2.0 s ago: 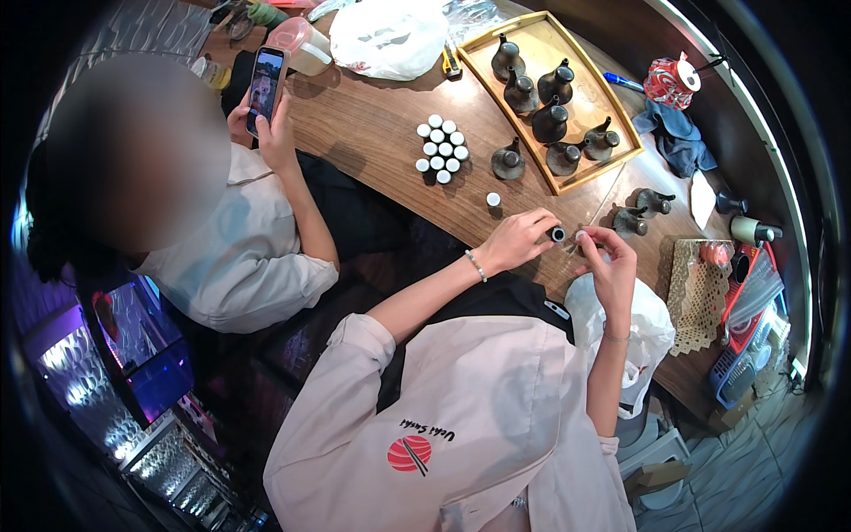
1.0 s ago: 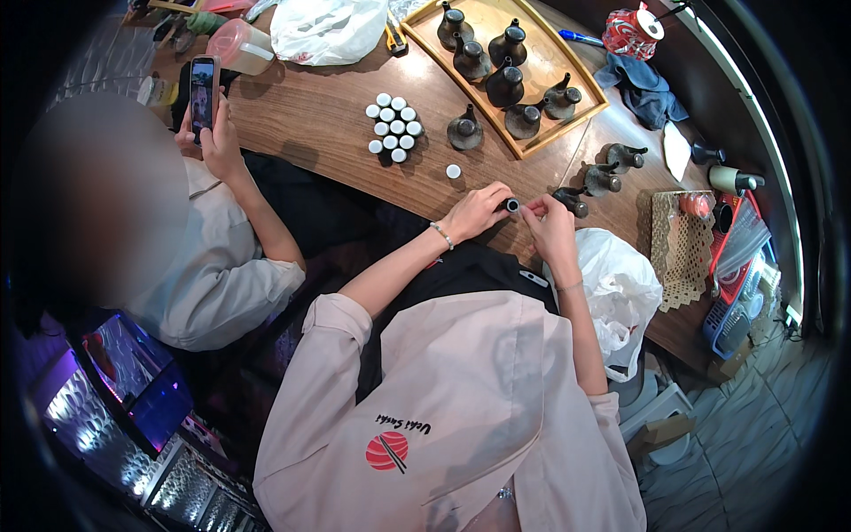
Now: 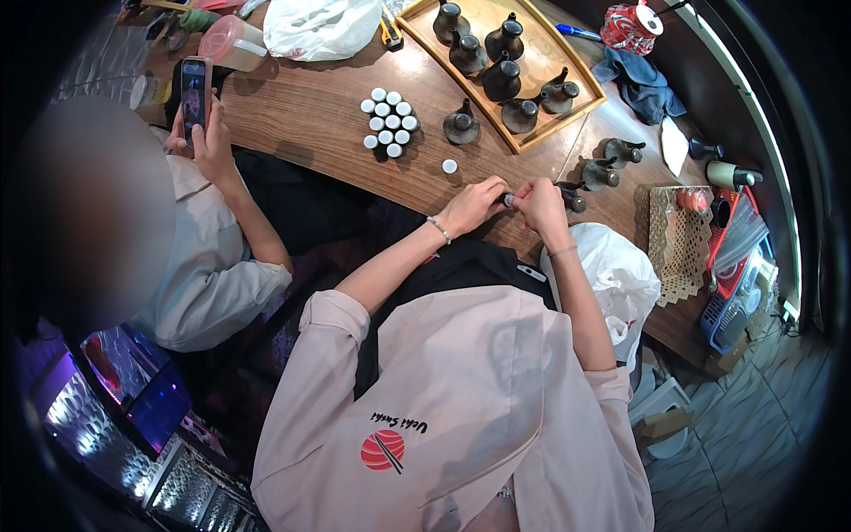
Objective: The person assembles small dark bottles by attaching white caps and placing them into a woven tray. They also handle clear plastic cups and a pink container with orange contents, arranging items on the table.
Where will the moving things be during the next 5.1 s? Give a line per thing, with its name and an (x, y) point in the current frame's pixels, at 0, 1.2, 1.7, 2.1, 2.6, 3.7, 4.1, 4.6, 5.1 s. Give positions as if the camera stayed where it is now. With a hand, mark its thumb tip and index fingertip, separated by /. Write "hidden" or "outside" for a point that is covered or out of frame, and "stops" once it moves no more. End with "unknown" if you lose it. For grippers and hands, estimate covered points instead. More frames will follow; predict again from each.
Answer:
small dark bottle: (503, 199) (503, 198) (504, 199) (503, 198) (502, 198) (499, 197) (498, 196) (500, 195) (511, 171)
small white bottle cap: (509, 199) (508, 199) (508, 199) (508, 198) (509, 198) (508, 196) (508, 197) (507, 194) (512, 161)
left hand: (502, 207)/(506, 194) (504, 206)/(509, 192) (503, 206)/(509, 191) (503, 206)/(510, 190) (505, 206)/(508, 192) (507, 204)/(511, 193) (505, 205)/(509, 192) (508, 208)/(511, 189) (517, 179)/(518, 147)
right hand: (510, 199)/(520, 204) (512, 199)/(516, 202) (512, 198)/(517, 202) (511, 198)/(516, 202) (511, 198)/(516, 196) (510, 202)/(515, 200) (514, 194)/(519, 196) (522, 189)/(523, 195) (564, 172)/(547, 186)

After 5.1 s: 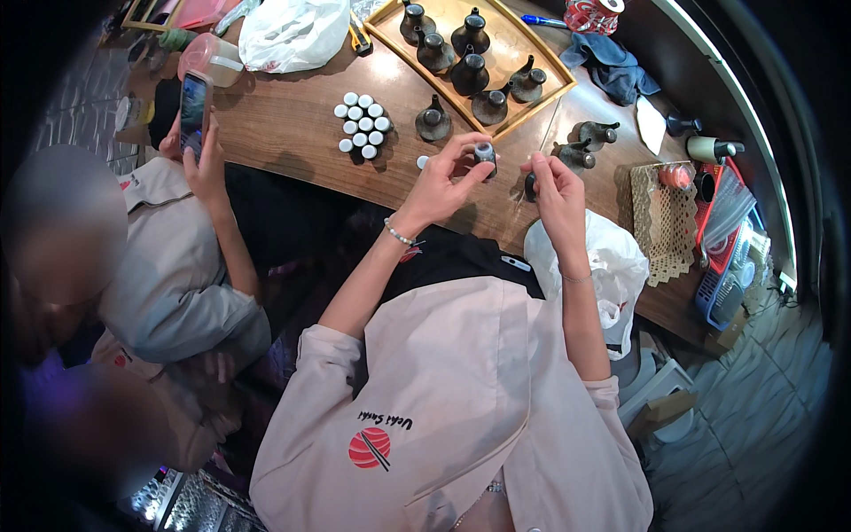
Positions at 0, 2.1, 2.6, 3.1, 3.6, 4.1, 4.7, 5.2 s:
small dark bottle: (484, 161) hidden (521, 187) (518, 192) (511, 184) (510, 179) (498, 170) (496, 172)
small white bottle cap: (484, 150) (530, 203) (547, 187) (543, 194) (534, 186) (530, 177) (515, 169) (514, 173)
left hand: (490, 168)/(489, 136) (510, 182)/(527, 197) (510, 149)/(525, 175) (517, 158)/(520, 183) (512, 152)/(523, 166) (507, 148)/(519, 162) (494, 138)/(507, 158) (489, 143)/(502, 157)
right hand: (536, 156)/(521, 172) (508, 219)/(500, 155) (528, 204)/(539, 172) (529, 208)/(541, 188) (513, 199)/(533, 169) (506, 192)/(530, 168) (499, 184)/(521, 164) (502, 188)/(518, 170)

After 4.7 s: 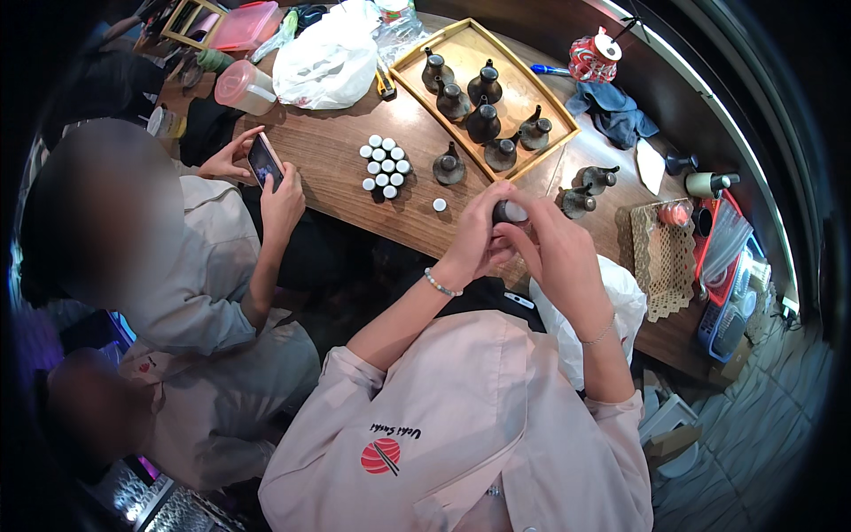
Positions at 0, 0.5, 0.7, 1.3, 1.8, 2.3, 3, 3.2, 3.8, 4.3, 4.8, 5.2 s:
small dark bottle: (503, 213) (503, 215) (507, 216) (485, 210) (452, 188) hidden hidden hidden hidden (447, 219) stops
small white bottle cap: (516, 211) (518, 215) (526, 215) (503, 206) (468, 183) hidden hidden hidden hidden (449, 219) stops
white plastic bag with red print: (585, 317) (585, 317) (585, 317) (585, 317) (585, 317) (585, 317) (585, 317) (585, 317) (585, 317) (671, 379) (665, 373) (651, 362)
left hand: (502, 184)/(513, 202) (498, 189)/(510, 201) (499, 189)/(509, 203) (477, 181)/(491, 192) (406, 201)/(351, 180) (406, 197)/(355, 170) (401, 163)/(371, 128) (403, 160)/(373, 127) (522, 255)/(531, 240) (579, 311)/(580, 303) (604, 324)/(612, 316) (582, 345)/(596, 326)
right hand: (505, 225)/(524, 208) (509, 229)/(522, 213) (510, 222)/(520, 213) (497, 211)/(504, 201) (463, 194)/(466, 178) (435, 219)/(444, 193) (415, 201)/(422, 196) (416, 207)/(424, 197) (609, 301)/(599, 310) (594, 354)/(608, 364) (607, 335)/(612, 329) (603, 334)/(600, 323)

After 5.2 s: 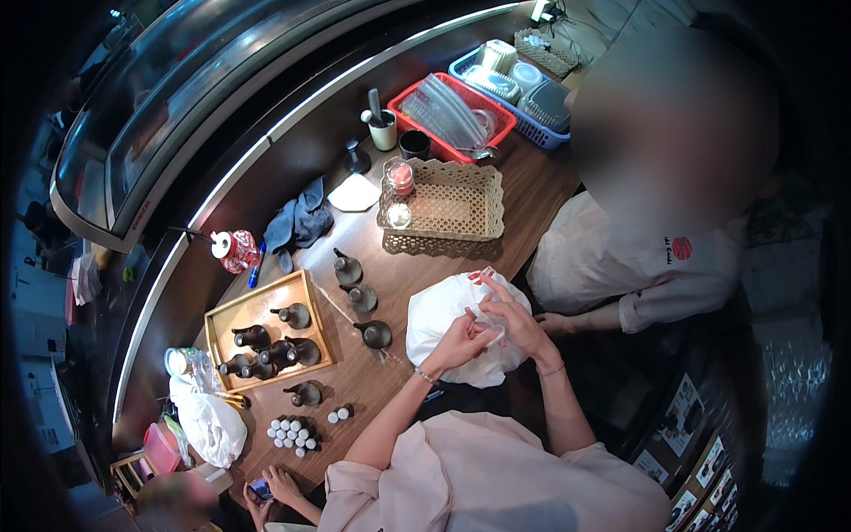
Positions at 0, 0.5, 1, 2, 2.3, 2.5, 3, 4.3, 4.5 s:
white plastic bag with red print: (465, 329) (462, 327) (461, 329) (466, 334) (458, 334) (454, 334) (482, 297) (487, 397) (463, 448)
left hand: (495, 330)/(488, 302) (490, 314)/(500, 309) (506, 347)/(506, 336) (478, 305)/(470, 306) (502, 329)/(499, 320) (499, 354)/(490, 339) (403, 404)/(390, 410) (417, 427)/(400, 426) (451, 417)/(433, 418)
right hand: (482, 312)/(474, 309) (485, 325)/(490, 319) (505, 317)/(502, 320) (494, 371)/(505, 373) (491, 364)/(506, 325) (489, 339)/(494, 308) (497, 274)/(496, 266) (495, 384)/(483, 376) (432, 431)/(430, 417)

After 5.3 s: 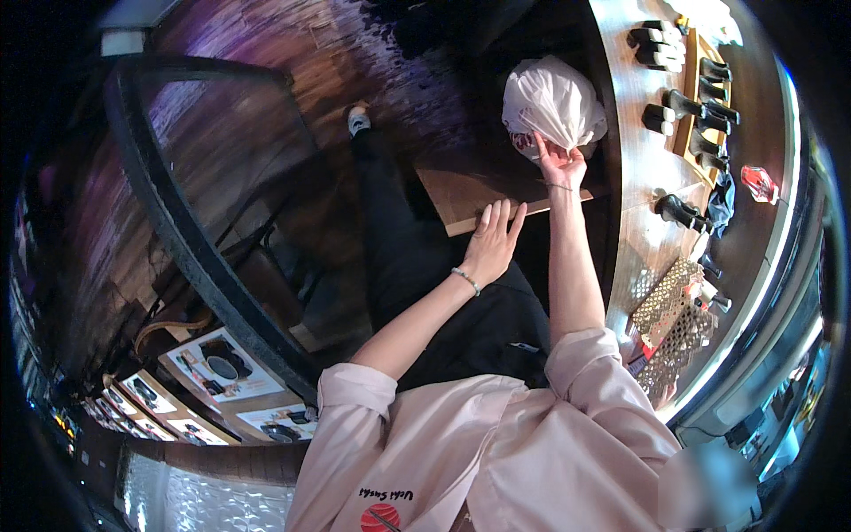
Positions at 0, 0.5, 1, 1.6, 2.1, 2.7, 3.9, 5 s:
wooden cabinet door: (495, 199) (499, 194) (541, 208) (528, 188) (555, 199) (520, 198) (521, 107) (524, 60)
left hand: (510, 241)/(520, 205) (488, 246)/(500, 212) outside outside (517, 65)/(512, 10) (482, 252)/(482, 202) (489, 124)/(531, 98) (566, 82)/(512, 68)
right hand: (570, 146)/(559, 130) (572, 137)/(572, 127) (579, 132)/(583, 117) (570, 128)/(571, 114) (565, 128)/(565, 116) (559, 118)/(557, 107) (589, 226)/(576, 215) (636, 272)/(627, 259)

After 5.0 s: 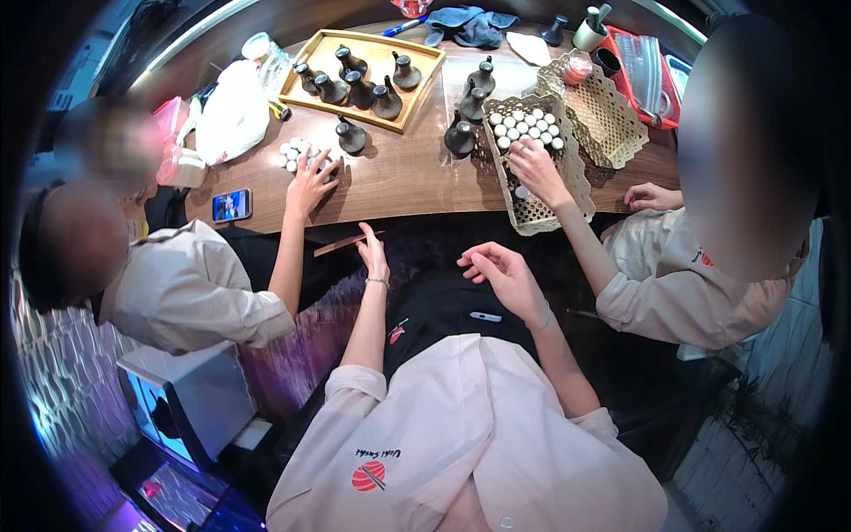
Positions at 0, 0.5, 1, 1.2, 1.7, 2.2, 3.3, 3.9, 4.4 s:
white folded napkin: (528, 48) (528, 48) (528, 48) (528, 48) (526, 50) (530, 41) (523, 162) (529, 175) (537, 204)
left hand: (361, 220)/(359, 240) (356, 212)/(365, 226) (351, 216)/(356, 221) (350, 216)/(354, 221) (366, 232)/(365, 242) (404, 255)/(401, 252) (536, 242)/(503, 174) stops
right hand: (474, 255)/(464, 257) (485, 229)/(476, 230) (500, 213)/(493, 214) (529, 156)/(505, 164) (507, 52)/(511, 53) (540, 33)/(546, 25) (525, 180)/(518, 164) (530, 197)/(520, 181) (543, 212)/(537, 208)

